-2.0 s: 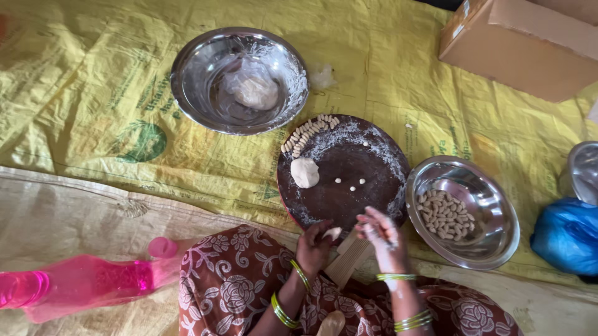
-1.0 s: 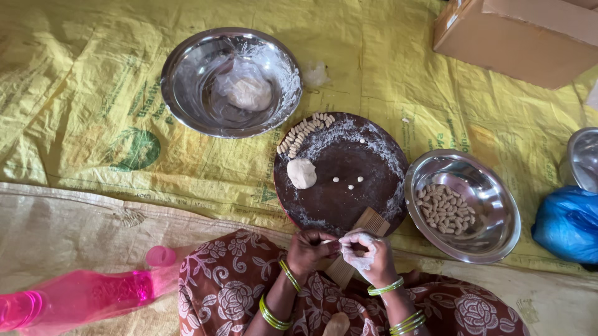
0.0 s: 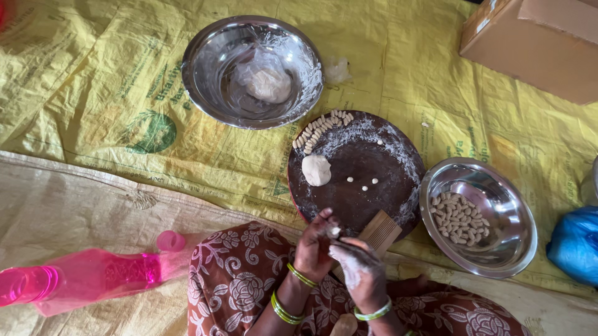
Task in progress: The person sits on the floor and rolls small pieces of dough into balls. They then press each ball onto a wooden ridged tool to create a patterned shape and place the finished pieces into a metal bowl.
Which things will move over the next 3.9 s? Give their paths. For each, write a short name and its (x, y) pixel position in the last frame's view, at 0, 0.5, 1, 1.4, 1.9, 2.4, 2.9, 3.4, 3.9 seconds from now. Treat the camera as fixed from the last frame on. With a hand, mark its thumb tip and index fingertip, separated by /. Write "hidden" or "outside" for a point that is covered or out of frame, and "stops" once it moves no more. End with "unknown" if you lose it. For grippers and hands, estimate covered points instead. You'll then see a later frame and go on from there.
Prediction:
small lump of dough: (335, 231) (327, 227) (336, 241) (335, 247) (326, 233) (330, 236) (333, 234) stops
tiny dough ball: (382, 250) (373, 245) (365, 241) (364, 241) (364, 242) (363, 242) hidden hidden hidden
left hand: (330, 223)/(332, 211) (274, 218)/(320, 198) (354, 253)/(354, 237) (354, 252)/(355, 245) (325, 221)/(330, 222) (330, 231)/(329, 217) (305, 221)/(329, 213) (281, 223)/(322, 206) (282, 224)/(322, 207)
right hand: (336, 254)/(334, 248) (332, 265)/(319, 250) (369, 250)/(368, 244) (361, 256)/(356, 251) (364, 253)/(359, 250) (368, 245)/(366, 238) (350, 257)/(337, 251) (332, 276)/(312, 249) (330, 265)/(316, 244)

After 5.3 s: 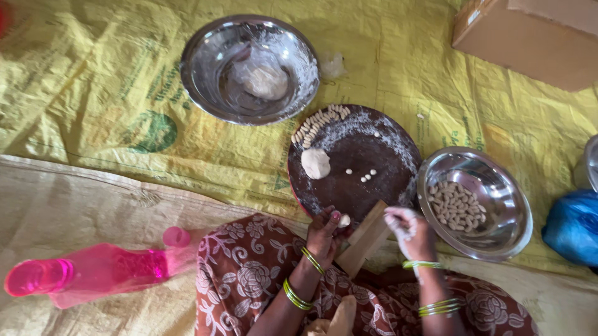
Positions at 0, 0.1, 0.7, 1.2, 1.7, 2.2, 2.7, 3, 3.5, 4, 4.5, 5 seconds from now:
small lump of dough: (344, 220) (347, 222) (344, 229) (346, 223) (345, 228) (337, 225) (332, 226) (334, 228) (340, 225) (338, 216) (328, 208) (337, 210)
left hand: (335, 214)/(334, 209) (340, 215)/(336, 206) (341, 219)/(344, 220) (344, 221)/(348, 218) (357, 230)/(356, 223) (350, 226)/(346, 224) (341, 224)/(343, 221) (346, 227)/(346, 222) (334, 215)/(344, 219) (293, 208)/(339, 197) (283, 208)/(323, 190) (294, 212)/(331, 198)
right hand: (388, 217)/(389, 210) (370, 225)/(370, 214) (351, 234)/(353, 225) (367, 228)/(366, 222) (366, 225)/(362, 225) (350, 236)/(352, 220) (353, 231)/(355, 221) (355, 231)/(356, 224) (367, 237)/(363, 231) (334, 247)/(328, 238) (328, 256)/(319, 244) (337, 241)/(326, 229)

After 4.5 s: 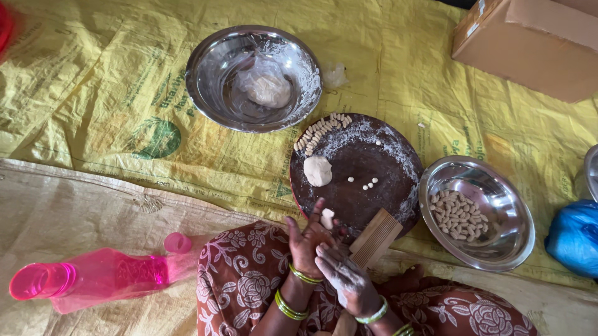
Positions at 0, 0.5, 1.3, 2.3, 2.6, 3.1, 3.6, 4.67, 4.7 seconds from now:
small lump of dough: (327, 218) (336, 221) (337, 221) (335, 227) (317, 216) (323, 222) (329, 227) (333, 234) (333, 234)
left hand: (283, 218)/(323, 200) (294, 222)/(331, 208) (293, 219)/(332, 206) (292, 217)/(330, 210) (276, 218)/(313, 198) (321, 222)/(324, 221) (331, 229)/(331, 224) (339, 234)/(337, 234) (339, 234)/(337, 234)
right hand: (327, 267)/(318, 255) (336, 252)/(325, 239) (335, 256)/(325, 243) (323, 282)/(321, 240) (325, 276)/(320, 251) (345, 232)/(346, 228) (367, 208)/(372, 204) (345, 244)/(346, 234) (345, 243)/(346, 234)

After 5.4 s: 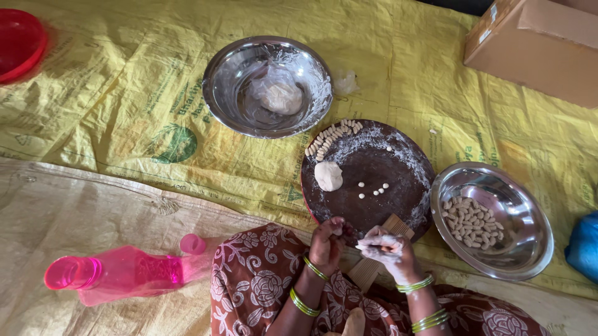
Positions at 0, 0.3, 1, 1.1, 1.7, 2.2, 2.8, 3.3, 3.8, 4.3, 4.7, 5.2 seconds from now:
small lump of dough: (337, 230) (341, 227) (331, 222) (333, 223) (332, 221) (324, 220) (321, 221) (327, 223) (328, 222) (330, 218) (338, 230) (343, 226)
tiny dough ball: (359, 245) (341, 242) (336, 254) (337, 254) hidden hidden hidden hidden hidden hidden hidden hidden
left hand: (339, 225)/(342, 220) (318, 214)/(344, 212) (294, 216)/(332, 206) (295, 216)/(332, 205) (291, 217)/(330, 202) (287, 223)/(320, 204) (283, 221)/(316, 202) (289, 221)/(322, 206) (288, 219)/(323, 204) (292, 219)/(325, 207) (304, 223)/(334, 215) (335, 230)/(338, 227)
right hand: (366, 249)/(364, 244) (346, 250)/(344, 239) (350, 258)/(341, 256) (346, 257)/(342, 256) (334, 261)/(333, 252) (351, 263)/(335, 242) (354, 263)/(329, 244) (348, 257)/(332, 241) (349, 254)/(331, 242) (346, 259)/(334, 252) (340, 265)/(337, 253) (381, 209)/(379, 208)

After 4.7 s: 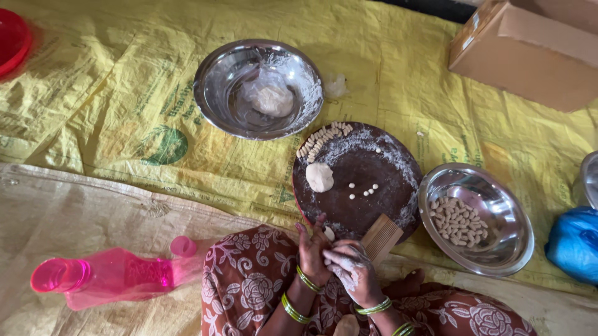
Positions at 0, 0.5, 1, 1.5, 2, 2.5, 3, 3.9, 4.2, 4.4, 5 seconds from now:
small lump of dough: (329, 233) (334, 230) (339, 226) (347, 234) (351, 240) (344, 239) (337, 239) (328, 222) (326, 222) (322, 220) hidden
left hand: (295, 227)/(325, 218) (326, 233)/(329, 230) (336, 226)/(339, 221) (341, 233)/(342, 235) (347, 237)/(345, 235) (342, 242)/(344, 244) (334, 235)/(341, 233) (284, 213)/(329, 200) (288, 215)/(324, 203) (281, 217)/(319, 201) (296, 213)/(328, 207)
right hand: (330, 268)/(328, 256) (370, 212)/(368, 211) (365, 222)/(362, 214) (348, 240)/(345, 226) (353, 247)/(352, 236) (349, 250)/(354, 239) (369, 234)/(366, 228) (332, 251)/(325, 250) (322, 245)/(321, 239) (324, 265)/(318, 251) (334, 258)/(324, 238)

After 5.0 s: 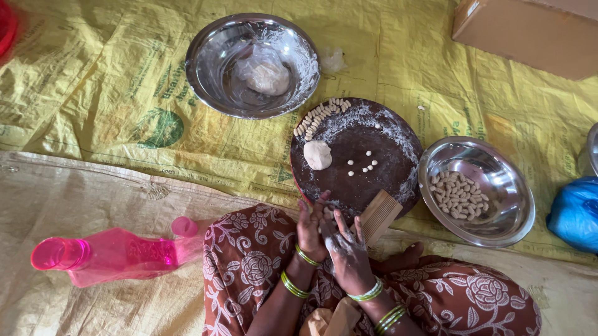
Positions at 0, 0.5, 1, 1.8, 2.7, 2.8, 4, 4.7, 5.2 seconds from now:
tiny dough ball: hidden hidden hidden (358, 227) hidden hidden hidden (361, 156) (361, 156)
left hand: (296, 197)/(329, 190) (306, 207)/(329, 193) (295, 206)/(331, 198) (353, 223)/(359, 213) (297, 203)/(332, 194) (295, 212)/(325, 203) (336, 213)/(340, 209) (340, 215)/(339, 209) (345, 214)/(346, 210)
right hand: (335, 241)/(324, 221) (336, 237)/(325, 216) (336, 240)/(319, 224) (366, 229)/(357, 228) (320, 253)/(322, 221) (320, 253)/(325, 211) (379, 190)/(374, 188) (377, 175)/(377, 169) (348, 221)/(345, 205)

